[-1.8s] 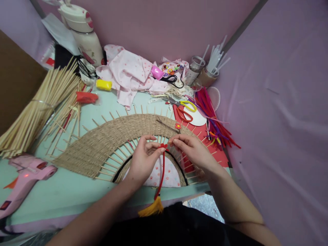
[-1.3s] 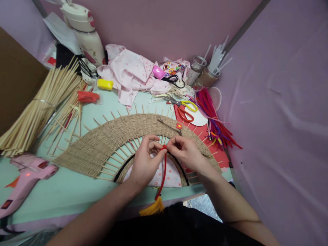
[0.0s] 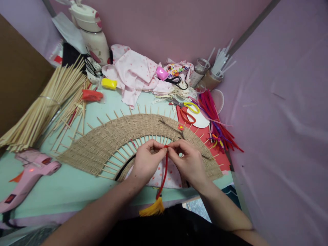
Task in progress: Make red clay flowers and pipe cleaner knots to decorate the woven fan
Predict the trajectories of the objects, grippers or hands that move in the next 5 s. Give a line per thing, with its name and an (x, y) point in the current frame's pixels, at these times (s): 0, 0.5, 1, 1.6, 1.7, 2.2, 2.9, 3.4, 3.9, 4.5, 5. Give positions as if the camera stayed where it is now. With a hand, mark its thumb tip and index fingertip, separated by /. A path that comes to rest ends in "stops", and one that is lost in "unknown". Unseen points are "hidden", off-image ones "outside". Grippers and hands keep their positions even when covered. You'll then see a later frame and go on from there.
red pipe cleaner: (167, 161) (163, 161) (161, 153) (161, 145) (162, 147) (166, 145) (170, 143) (174, 138) (173, 139) (165, 134) (160, 132)
left hand: (167, 149)/(164, 149) (163, 143)/(160, 141) (165, 143)/(158, 132) (161, 144)/(160, 144) (162, 148)/(160, 145) (168, 151)/(163, 147) (174, 148)/(170, 145) (173, 147)/(173, 146) (175, 147)/(175, 147) (172, 144)/(169, 144) (168, 140)/(163, 141)
right hand: (170, 148)/(168, 150) (163, 152)/(164, 154) (167, 140)/(168, 142) (168, 146)/(167, 150) (168, 147)/(168, 151) (174, 146)/(169, 143) (176, 148)/(170, 141) (180, 144)/(175, 142) (180, 145)/(177, 143) (177, 143)/(177, 146) (176, 139)/(172, 137)

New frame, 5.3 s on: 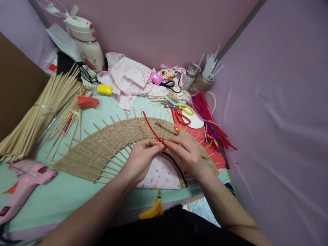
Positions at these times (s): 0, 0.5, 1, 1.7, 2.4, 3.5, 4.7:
red pipe cleaner: (157, 136) (158, 136) (158, 135) (156, 135) (154, 136) (155, 135) (177, 143)
right hand: (170, 150)/(164, 144) (170, 149)/(166, 147) (167, 144)/(169, 148) (166, 141)/(167, 146) (167, 145)/(167, 148) (170, 150)/(164, 146) (170, 142)/(170, 141)

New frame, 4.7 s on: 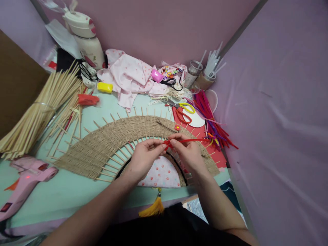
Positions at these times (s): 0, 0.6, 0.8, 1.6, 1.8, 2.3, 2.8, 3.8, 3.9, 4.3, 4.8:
red pipe cleaner: (177, 141) (177, 141) (180, 141) (178, 138) (177, 139) (176, 140) (168, 135) (175, 144) (174, 145) (170, 142) (168, 146)
left hand: (168, 145)/(167, 145) (166, 143)/(163, 143) (167, 143)/(166, 142) (166, 141)/(162, 142) (169, 145)/(166, 144) (171, 148)/(167, 150) (164, 141)/(160, 142) (169, 155)/(169, 158) (171, 156)/(170, 159) (171, 153)/(169, 155) (173, 155)/(169, 156)
right hand: (170, 141)/(170, 139) (169, 138)/(167, 138) (167, 143)/(170, 144) (171, 140)/(171, 141) (172, 140)/(170, 140) (174, 142)/(173, 140) (195, 139)/(201, 133) (173, 153)/(174, 157) (175, 156)/(176, 160) (173, 148)/(174, 152) (173, 151)/(172, 153)

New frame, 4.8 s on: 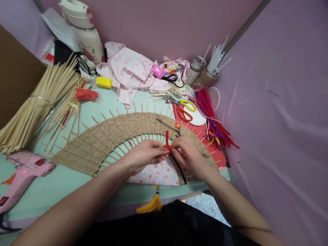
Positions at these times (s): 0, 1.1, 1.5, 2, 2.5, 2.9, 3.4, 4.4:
red pipe cleaner: (168, 143) (165, 157) (164, 155) (164, 155) (164, 157) (165, 158) (165, 157) (164, 147)
left hand: (172, 153)/(168, 154) (173, 152)/(171, 153) (172, 148)/(171, 150) (173, 148)/(172, 149) (174, 154)/(174, 152) (173, 151)/(174, 152) (173, 149)/(173, 149) (174, 147)/(173, 152)
right hand: (173, 149)/(171, 151) (179, 149)/(176, 150) (176, 146)/(177, 150) (171, 148)/(172, 153) (172, 153)/(172, 157) (176, 149)/(174, 147) (175, 150)/(176, 154) (181, 155)/(174, 152)

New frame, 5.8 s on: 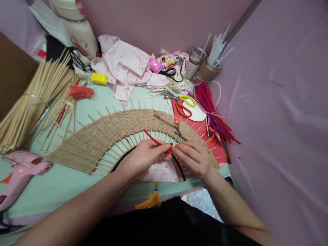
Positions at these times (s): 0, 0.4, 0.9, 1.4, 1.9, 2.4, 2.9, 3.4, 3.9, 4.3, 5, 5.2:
red pipe cleaner: (160, 144) (160, 143) (159, 144) (159, 145) (155, 142) (156, 143) (155, 141) (158, 145) (155, 141) (156, 142) (156, 144) (154, 140)
left hand: (173, 146)/(171, 151) (171, 145)/(171, 147) (166, 144)/(169, 143) (164, 146)/(167, 145) (169, 144)/(167, 144) (164, 146)/(167, 146) (165, 143)/(165, 142) (164, 148)/(167, 147) (166, 143)/(165, 145) (168, 147)/(164, 150) (160, 147)/(164, 147) (160, 143)/(161, 145)
right hand: (177, 157)/(168, 153) (174, 152)/(169, 149) (171, 143)/(171, 149) (169, 144)/(170, 149) (173, 142)/(170, 141) (168, 145)/(170, 149) (166, 143)/(166, 145) (168, 148)/(169, 150) (174, 141)/(171, 140) (171, 151)/(163, 149) (165, 144)/(166, 150) (166, 140)/(165, 147)

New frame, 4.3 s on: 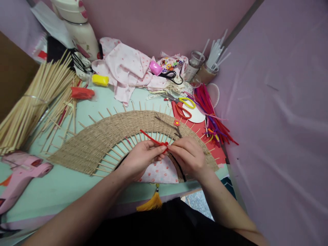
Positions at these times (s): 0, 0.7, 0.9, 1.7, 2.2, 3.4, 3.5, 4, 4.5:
red pipe cleaner: (158, 143) (158, 145) (156, 141) (158, 143) (154, 143) (162, 139) (159, 140) (171, 144) (171, 157)
left hand: (170, 148)/(166, 151) (161, 148)/(165, 148) (162, 144)/(162, 146) (165, 149)/(167, 150) (162, 146)/(163, 146) (162, 146)/(163, 147) (164, 147)/(163, 146) (169, 151)/(167, 152) (170, 172)/(170, 172)
right hand: (172, 152)/(165, 150) (166, 145)/(168, 151) (168, 141)/(167, 148) (166, 145)/(169, 151) (164, 145)/(166, 148) (166, 144)/(166, 147) (168, 140)/(164, 137) (173, 141)/(172, 141) (169, 159)/(169, 163)

